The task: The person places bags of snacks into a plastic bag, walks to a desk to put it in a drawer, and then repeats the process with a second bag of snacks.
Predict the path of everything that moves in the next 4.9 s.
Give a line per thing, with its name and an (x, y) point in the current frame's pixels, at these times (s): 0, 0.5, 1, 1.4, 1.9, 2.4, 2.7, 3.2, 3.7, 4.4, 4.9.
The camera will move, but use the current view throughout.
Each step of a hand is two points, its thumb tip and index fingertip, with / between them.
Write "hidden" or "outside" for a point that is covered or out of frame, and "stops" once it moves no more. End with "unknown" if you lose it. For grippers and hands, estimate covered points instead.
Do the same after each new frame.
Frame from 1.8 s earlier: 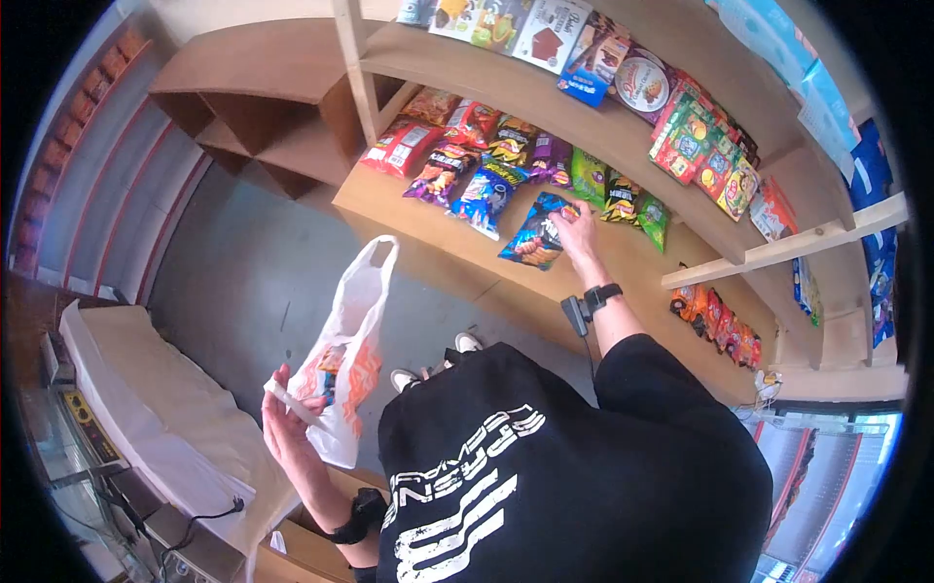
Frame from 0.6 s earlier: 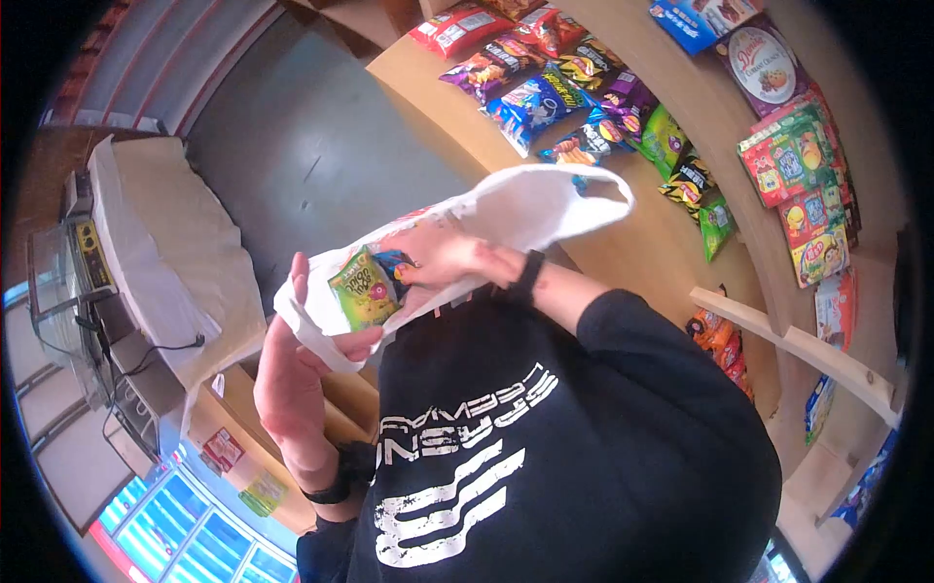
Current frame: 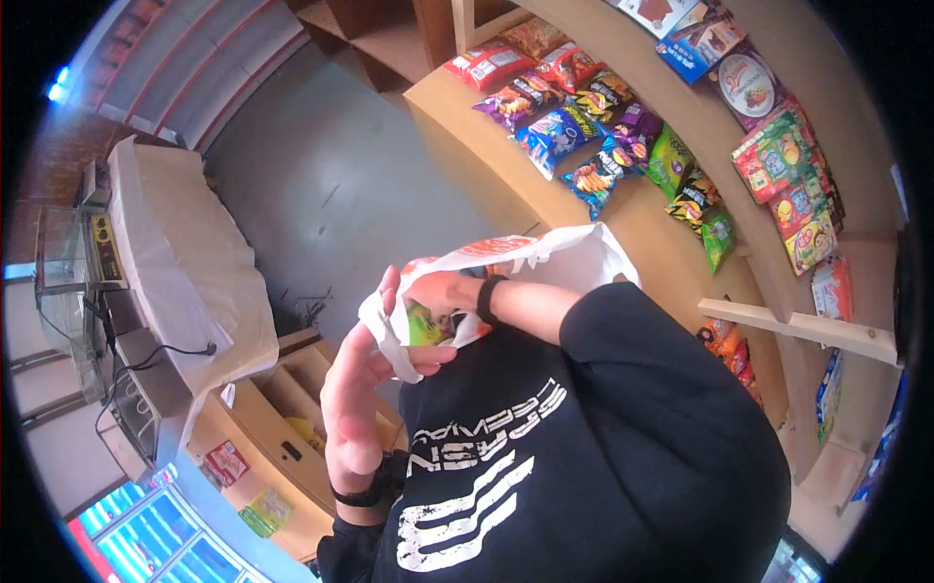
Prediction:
white plastic bag with orange print: (482, 270) (440, 330) (401, 292) (384, 252) (398, 273) (410, 313) (382, 327) (430, 302) (448, 293) (459, 237) (484, 219)
green snack bag: (425, 324) (432, 301) (643, 255) (625, 219) (632, 206) stops
white snack bag with red-yellow striped edges: hidden hidden (385, 294) (387, 296) (391, 300) (395, 305) (425, 303) (482, 306) (509, 252) (663, 260) (664, 260)
blue Lay's chip bag: hidden hidden hidden hidden hidden (361, 315) (370, 309) (431, 299) (594, 274) (568, 226) (464, 238)
left hand: (346, 450)/(386, 290) (342, 320)/(385, 277) (312, 292)/(335, 267) (287, 296)/(308, 272) (287, 312)/(312, 285) (263, 408)/(328, 306) (252, 545)/(320, 345) (263, 427)/(349, 311) (366, 258)/(392, 244) (350, 247)/(369, 233) (347, 357)/(380, 259)
right hand: (438, 313)/(413, 307) (466, 311)/(463, 292) (657, 275)/(658, 273) (615, 254)/(636, 264) (606, 235)/(622, 216) (426, 291)/(412, 284) (381, 289)/(368, 280) (439, 276)/(430, 262) (552, 254)/(552, 255) (664, 285)/(676, 292) (435, 257)/(424, 250)

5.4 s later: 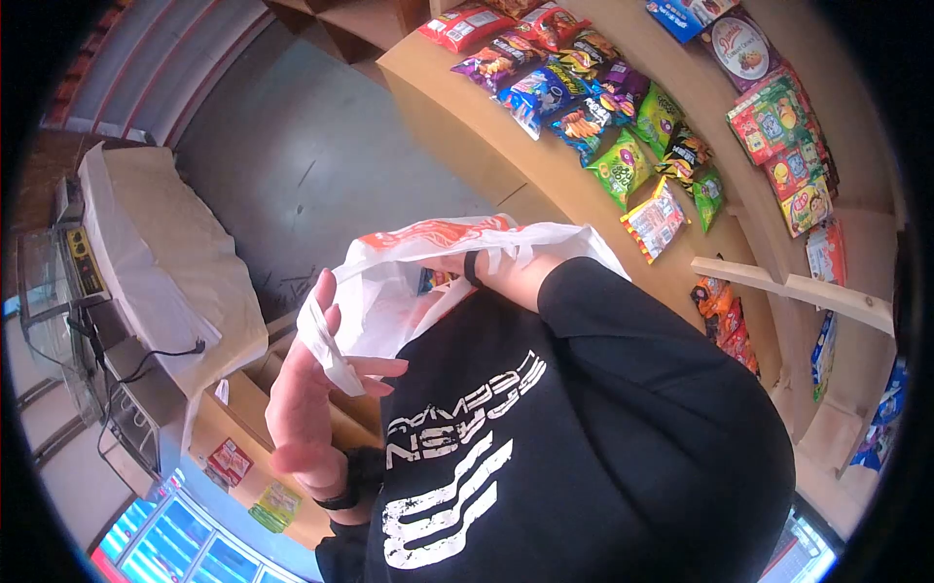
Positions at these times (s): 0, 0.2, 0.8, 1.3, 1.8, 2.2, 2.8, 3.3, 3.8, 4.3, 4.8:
white plastic bag with orange print: (416, 277) (436, 271) (429, 248) (426, 214) (407, 191) (356, 257) (287, 336) (327, 309) (324, 394) (366, 402) (382, 420)
blue Lay's chip bag: (435, 280) (425, 277) (660, 234) (695, 261) (683, 247) (727, 271) hidden hidden hidden hidden hidden
left hand: (267, 489)/(336, 305) (279, 337)/(316, 258) (357, 204)/(341, 180) (364, 196)/(349, 172) (340, 221)/(327, 196) (448, 256)/(426, 251) (224, 486)/(203, 428) (324, 360)/(332, 349) (333, 470)/(290, 429) (378, 419)/(362, 405) (357, 461)/(359, 434)
right hand: (390, 277)/(377, 265) (406, 270)/(391, 258) (685, 219)/(675, 206) (722, 264)/(717, 268) (666, 258)/(678, 268) (407, 249)/(380, 180) (339, 248)/(324, 240) (339, 238)/(339, 174) (348, 341)/(332, 348) (383, 394)/(351, 390) (367, 412)/(375, 401)

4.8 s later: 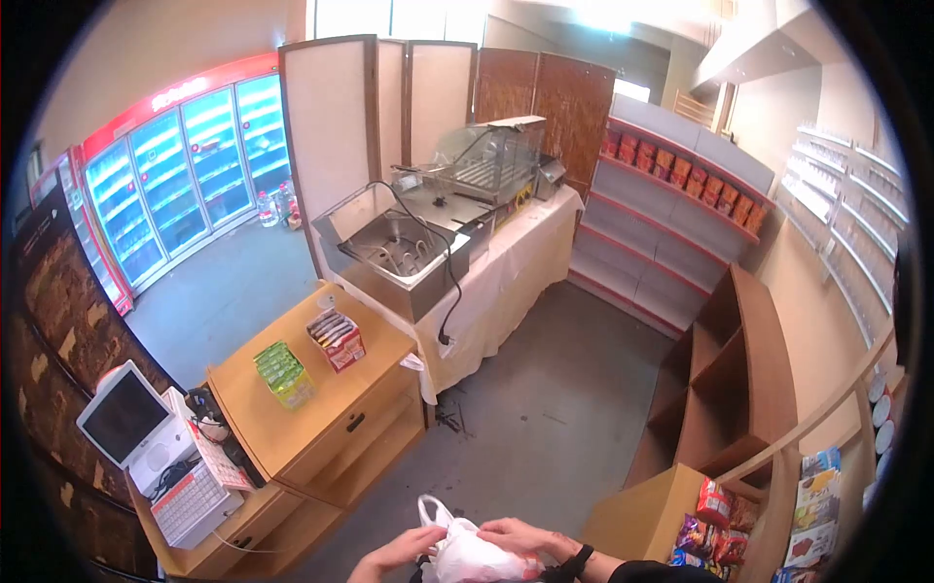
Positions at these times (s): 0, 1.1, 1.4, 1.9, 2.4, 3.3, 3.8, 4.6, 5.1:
white plastic bag with orange print: (474, 551) (398, 516) (369, 495) (337, 472) (314, 528) (302, 477) (316, 459) (327, 454) (331, 454)
wooden drawer with dark handle: (355, 421) (355, 421) (355, 421) (355, 421) (357, 427) (375, 435) (384, 453) stops
left hand: (443, 535)/(448, 529) (374, 529)/(375, 517) (364, 501)/(365, 493) (333, 480)/(326, 475) (309, 542)/(303, 545) (293, 488)/(288, 492) (305, 469)/(306, 473) (329, 470)/(308, 465) (344, 480)/(329, 470)
right hand: (479, 538)/(475, 540) (400, 483)/(402, 480) (385, 507)/(375, 480) (338, 455)/(337, 460) (360, 423)/(362, 423) (379, 438)/(379, 442) (391, 451)/(392, 455) stops

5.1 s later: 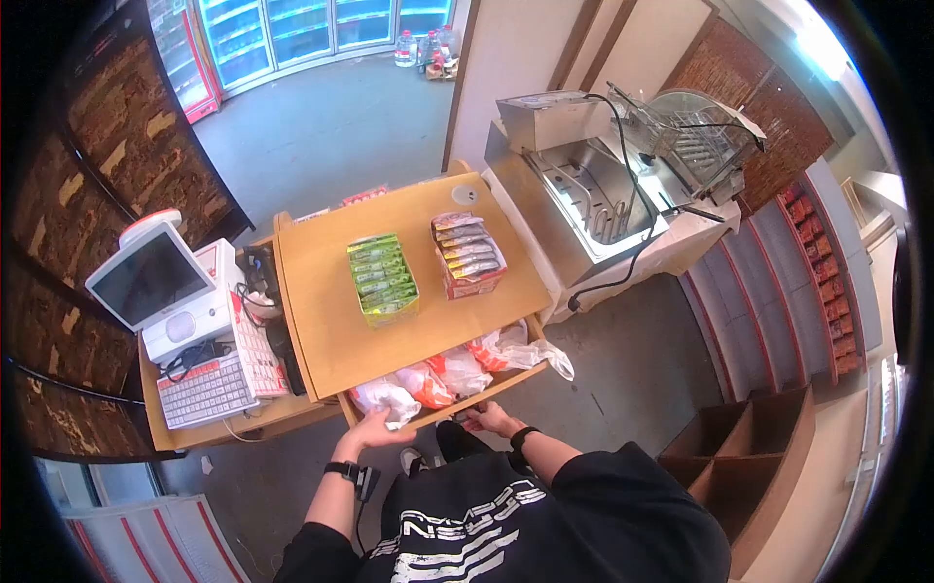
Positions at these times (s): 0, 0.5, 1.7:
wooden drawer with dark handle: (460, 407) (461, 407) (442, 360)
left hand: (407, 434)/(389, 406) (387, 413)/(390, 413) (366, 517)/(367, 517)
right hand: (466, 411)/(464, 411) (467, 411)/(466, 412) (453, 390)/(450, 383)

